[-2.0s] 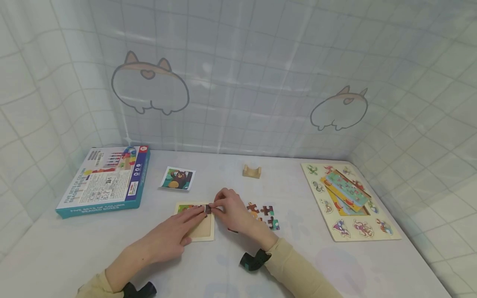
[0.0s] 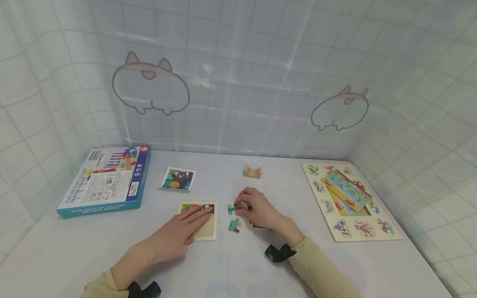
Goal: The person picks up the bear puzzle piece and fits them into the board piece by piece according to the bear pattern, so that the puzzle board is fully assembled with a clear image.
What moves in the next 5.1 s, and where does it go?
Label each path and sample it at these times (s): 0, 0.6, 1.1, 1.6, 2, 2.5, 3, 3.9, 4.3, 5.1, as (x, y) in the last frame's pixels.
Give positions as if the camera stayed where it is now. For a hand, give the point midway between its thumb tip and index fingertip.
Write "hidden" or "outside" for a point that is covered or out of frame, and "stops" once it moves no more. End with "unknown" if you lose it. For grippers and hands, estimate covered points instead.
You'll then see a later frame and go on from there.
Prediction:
green edge puzzle piece: (233, 209) (233, 209) (233, 209) (233, 208) (232, 206) (213, 210) (191, 217) stops
left hand: (195, 227) (195, 227) (183, 225) (176, 226) (176, 227) (177, 227) (177, 224) (177, 227) (176, 229) (179, 233)
right hand: (228, 211) (228, 211) (228, 211) (229, 210) (228, 208) (210, 213) (186, 220) (180, 222) (185, 215) (193, 209)

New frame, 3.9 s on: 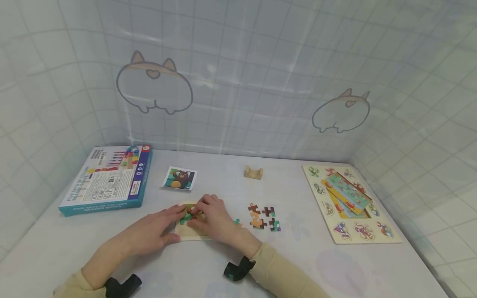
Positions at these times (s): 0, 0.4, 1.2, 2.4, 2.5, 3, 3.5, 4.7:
right hand: (181, 222) (186, 215) (194, 209) (196, 208) (199, 208) (226, 206) (248, 206) (251, 212)

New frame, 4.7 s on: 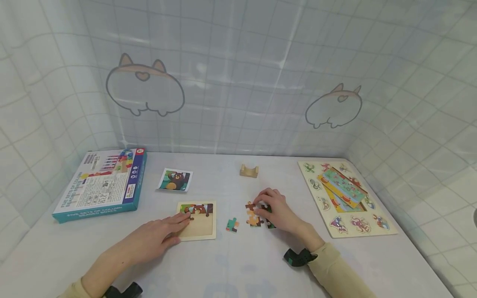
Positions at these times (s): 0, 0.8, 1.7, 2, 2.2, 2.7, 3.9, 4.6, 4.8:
brown and orange center puzzle piece: (251, 208) (251, 206) (216, 210) (201, 212) (198, 214) stops
right hand: (247, 210) (248, 209) (213, 212) (198, 213) (195, 216) (192, 220) stops

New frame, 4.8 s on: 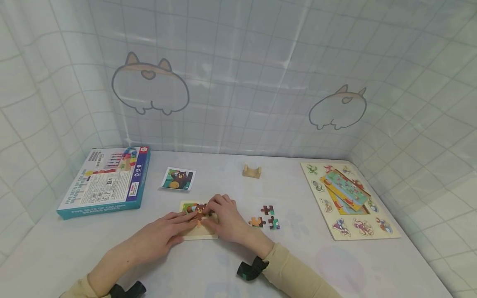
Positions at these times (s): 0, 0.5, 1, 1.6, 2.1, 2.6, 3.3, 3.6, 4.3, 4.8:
right hand: (195, 221) (194, 219) (194, 220) (195, 220) (199, 217) (230, 207) (263, 205) (265, 209) stops

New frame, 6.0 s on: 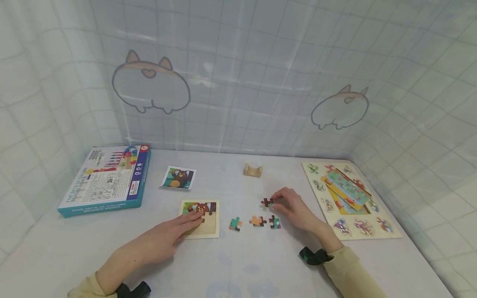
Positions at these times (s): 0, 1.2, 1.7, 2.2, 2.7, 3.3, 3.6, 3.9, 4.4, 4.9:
dark brown edge puzzle piece: (268, 202) (211, 207) (210, 213) (210, 215) stops
right hand: (266, 205) (208, 208) (208, 214) (206, 220) (206, 221) (206, 221) (206, 220) (208, 219) (229, 221) (230, 228)

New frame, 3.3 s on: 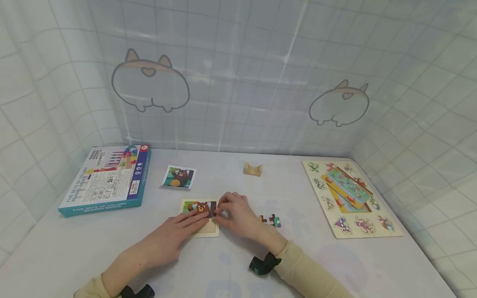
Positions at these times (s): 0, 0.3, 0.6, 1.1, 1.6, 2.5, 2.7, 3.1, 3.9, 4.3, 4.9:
teal and orange corner puzzle piece: (234, 224) (234, 224) (234, 224) (234, 224) (236, 223) (236, 222) (236, 222) (235, 221) (234, 220) (233, 219) (216, 218)
left hand: (188, 233) (188, 232) (188, 233) (190, 231) (190, 231) (191, 227) (189, 224) (181, 226) stops
right hand: (206, 220) (207, 219) (208, 218) (229, 220) (230, 227) (230, 225) (232, 227) (232, 227) (231, 226) (231, 225) (214, 223)

